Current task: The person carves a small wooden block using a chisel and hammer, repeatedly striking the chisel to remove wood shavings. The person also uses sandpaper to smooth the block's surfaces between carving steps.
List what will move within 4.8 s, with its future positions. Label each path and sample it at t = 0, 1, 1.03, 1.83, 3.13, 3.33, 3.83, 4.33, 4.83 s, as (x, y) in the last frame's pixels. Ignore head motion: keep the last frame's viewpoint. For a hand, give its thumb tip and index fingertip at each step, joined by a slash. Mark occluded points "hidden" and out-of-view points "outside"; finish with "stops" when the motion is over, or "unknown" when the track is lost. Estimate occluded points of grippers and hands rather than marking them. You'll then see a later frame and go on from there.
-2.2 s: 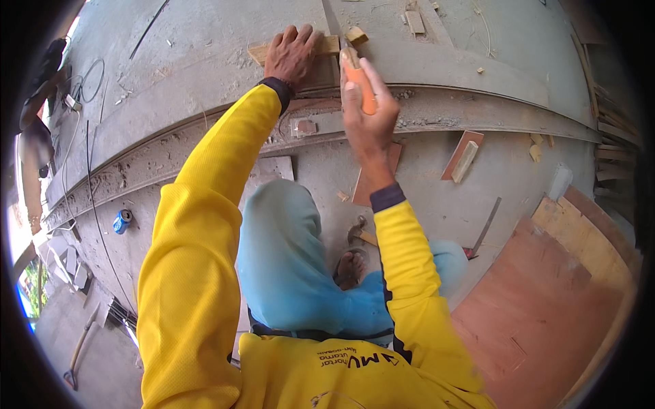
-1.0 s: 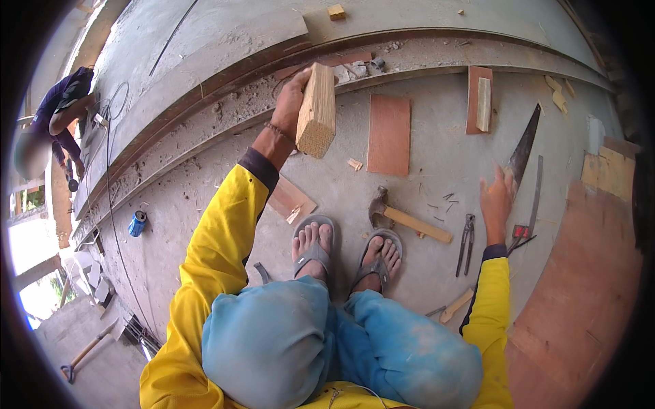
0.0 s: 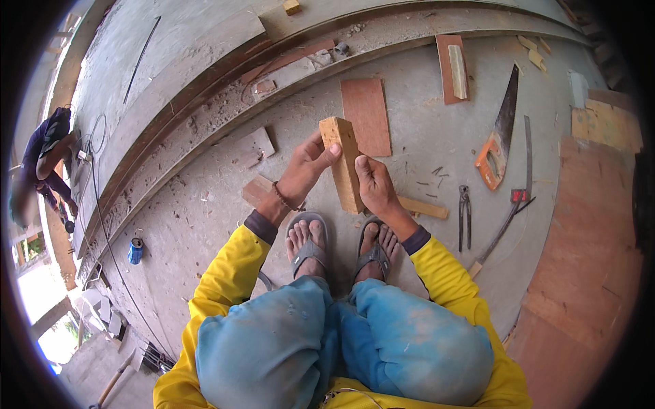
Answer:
light wooden block: (344, 164) (342, 157) (341, 155) (326, 164) (394, 133) (406, 136) (352, 121) (380, 126) (374, 130)
reddish rectangular plywood piece: (366, 117) (366, 117) (366, 117) (366, 117) (368, 107) (344, 93) (342, 106) (367, 112) (359, 123)
left hand: (340, 146)/(345, 130) (352, 170)/(335, 125) (352, 168)/(335, 125) (309, 140)/(317, 132) (361, 124)/(357, 113) (344, 110)/(342, 93) (339, 127)/(341, 117) (364, 139)/(363, 124) (354, 138)/(356, 122)
right hand: (356, 156)/(346, 159) (370, 161)/(343, 164) (367, 164)/(345, 162) (339, 177)/(329, 177) (394, 140)/(393, 134) (401, 144)/(405, 132) (353, 144)/(372, 122) (365, 146)/(384, 127) (361, 152)/(385, 127)

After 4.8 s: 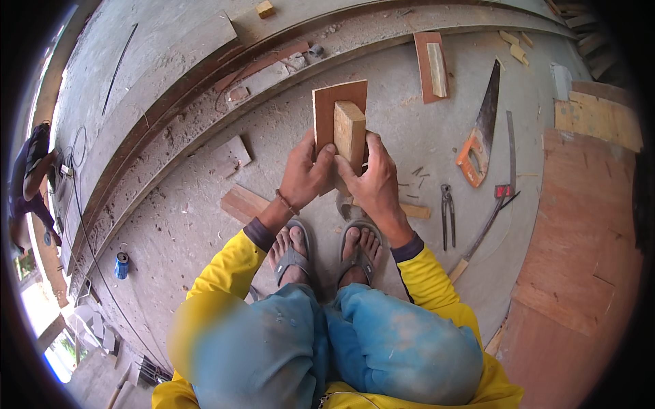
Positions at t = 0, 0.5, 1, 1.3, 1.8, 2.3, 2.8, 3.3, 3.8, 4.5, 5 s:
light wooden block: (350, 136) (335, 148) (336, 137) (387, 112) (377, 131) (331, 139) (326, 142) (336, 142) (333, 139) (367, 112) (333, 130)
reddish rectangular plywood piece: (336, 128) (321, 137) (318, 135) (314, 134) (315, 130) (320, 131) (314, 133) (319, 139) (319, 134) (312, 128) (313, 126)
left hand: (330, 145)/(332, 128) (318, 147)/(321, 136) (312, 140)/(313, 129) (305, 138)/(306, 129) (306, 137)/(307, 130) (318, 142)/(321, 133) (308, 136)/(314, 132) (322, 140)/(319, 132) (314, 135)/(313, 130) (298, 126)/(304, 124) (306, 127)/(305, 134)
right hand: (337, 159)/(362, 131) (333, 181)/(354, 135) (347, 165)/(367, 126) (371, 140)/(399, 115) (368, 149)/(386, 127) (332, 169)/(351, 133) (324, 177)/(344, 134) (333, 161)/(347, 139) (341, 163)/(359, 135) (360, 142)/(382, 115) (339, 156)/(357, 127)

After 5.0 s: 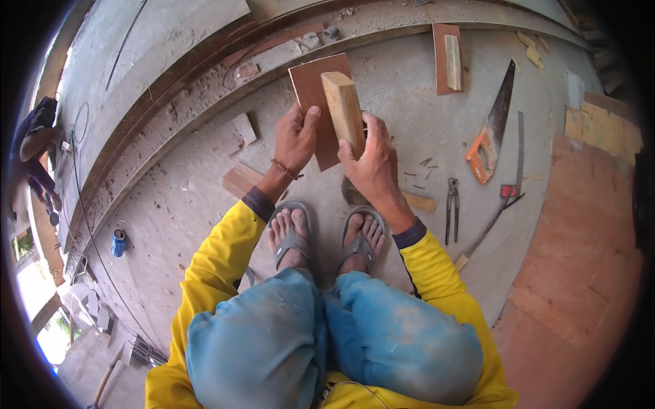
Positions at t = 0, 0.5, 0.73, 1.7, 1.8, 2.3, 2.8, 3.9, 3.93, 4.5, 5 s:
light wooden block: (344, 112) (339, 114) (328, 115) hidden hidden hidden (332, 116) (402, 134) (405, 136) (345, 121) hidden
reddish rectangular plywood piece: (322, 107) (325, 102) (323, 105) (315, 121) (316, 121) (310, 128) (336, 100) (335, 99) (339, 96) (329, 111) (386, 124)
left hand: (316, 108)/(314, 115) (328, 110)/(325, 103) (320, 106)/(319, 99) (295, 116)/(336, 113) (296, 116)/(337, 114) (297, 123)/(335, 121) (325, 114)/(323, 115) (330, 118)/(335, 105) (330, 115)/(337, 103) (320, 114)/(327, 107) (383, 159)/(368, 107)
right hand: (348, 139)/(369, 111) (335, 145)/(356, 112) (342, 143)/(363, 113) (306, 184)/(311, 132) (305, 187)/(312, 134) (317, 187)/(314, 154) (336, 160)/(372, 117) (399, 147)/(390, 137) (400, 149)/(393, 140) (352, 155)/(370, 124) (396, 141)/(365, 131)

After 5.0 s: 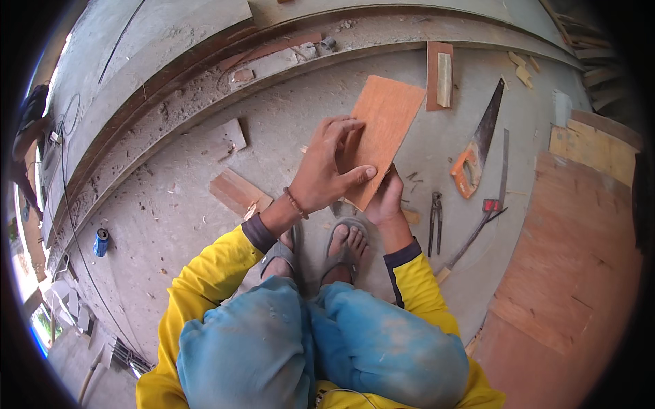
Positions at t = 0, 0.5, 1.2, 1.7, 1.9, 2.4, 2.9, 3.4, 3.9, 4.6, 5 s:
light wooden block: hidden hidden hidden hidden (365, 205) (388, 161) (411, 157) (379, 176) (313, 156) (324, 159) (361, 134)
reddish rectangular plywood piece: (379, 138) (376, 145) (377, 149) (378, 150) (378, 148) (324, 101) (335, 129) (274, 142) (295, 153) (312, 157) (324, 147)
left hand: (374, 173)/(362, 121) (363, 163)/(353, 127) (350, 152)/(349, 129) (362, 200)/(367, 152) (363, 211)/(372, 152) (285, 116)/(305, 108) (282, 106)/(301, 107) (270, 111)/(291, 106) (294, 120)/(327, 118) (302, 107)/(330, 126) (307, 110)/(315, 123)
right hand: (387, 155)/(356, 143) (399, 160)/(361, 144) (401, 158)/(355, 143) (399, 164)/(359, 149) (394, 165)/(367, 154) (383, 171)/(374, 159) (406, 165)/(408, 150) (370, 196)/(368, 166) (305, 172)/(320, 147) (316, 175)/(316, 156) (348, 162)/(358, 148)

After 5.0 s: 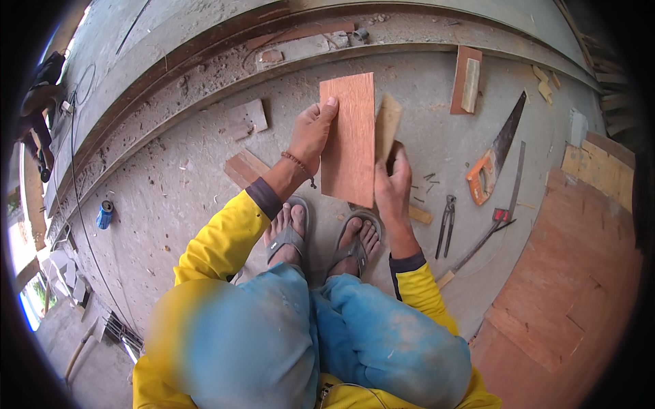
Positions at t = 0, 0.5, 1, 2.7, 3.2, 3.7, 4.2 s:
light wooden block: (387, 129) (372, 130) (389, 143) (373, 140) (375, 121) (372, 119) (360, 122)
reddish rectangular plywood piece: (348, 138) (359, 126) (376, 137) (357, 130) (361, 118) (359, 115) (355, 115)
left hand: (334, 99)/(340, 112) (353, 112)/(356, 108) (365, 112)/(372, 111) (364, 121)/(358, 113) (358, 113)/(359, 99) (373, 118)/(359, 98) (366, 122)/(350, 95)
right hand: (371, 155)/(382, 143) (359, 152)/(377, 136) (379, 151)/(386, 140) (364, 146)/(383, 143) (361, 146)/(387, 135) (356, 145)/(384, 131) (362, 146)/(388, 112)

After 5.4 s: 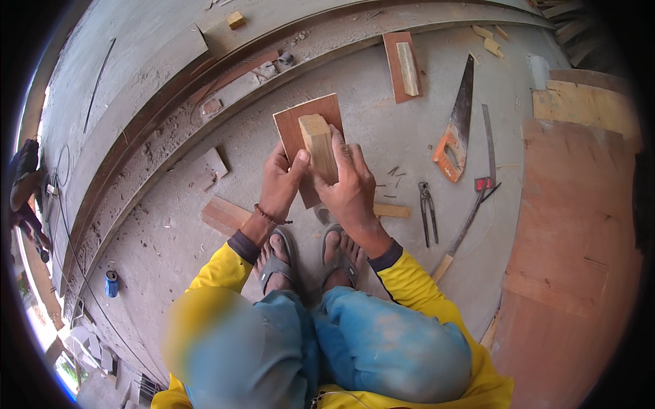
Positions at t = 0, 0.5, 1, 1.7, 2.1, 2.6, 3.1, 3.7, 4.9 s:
light wooden block: (319, 148) (306, 157) (310, 155) (310, 156) (309, 154) (301, 162) (302, 122) (344, 140) (347, 131)
reddish rectangular plywood piece: (310, 141) (297, 149) (296, 149) (294, 147) (293, 149) (279, 156) stops
machete with wooden handle: (468, 227) (468, 227) (468, 227) (468, 227) (468, 227) (468, 227) (467, 226) (436, 171) (359, 108)
left hand: (309, 153)/(304, 136) (302, 153)/(294, 139) (289, 146)/(294, 137) (308, 152)/(297, 140) (283, 141)/(286, 137) (278, 147)/(264, 133) (306, 130)/(294, 108) (342, 154)/(331, 127) (349, 147)/(340, 122)
right hand: (312, 170)/(336, 125) (311, 189)/(323, 146) (316, 186)/(328, 146) (315, 188)/(327, 148) (309, 184)/(324, 152) (310, 190)/(324, 161) (434, 267)/(455, 261) (407, 230)/(422, 218) (360, 185)/(371, 172)

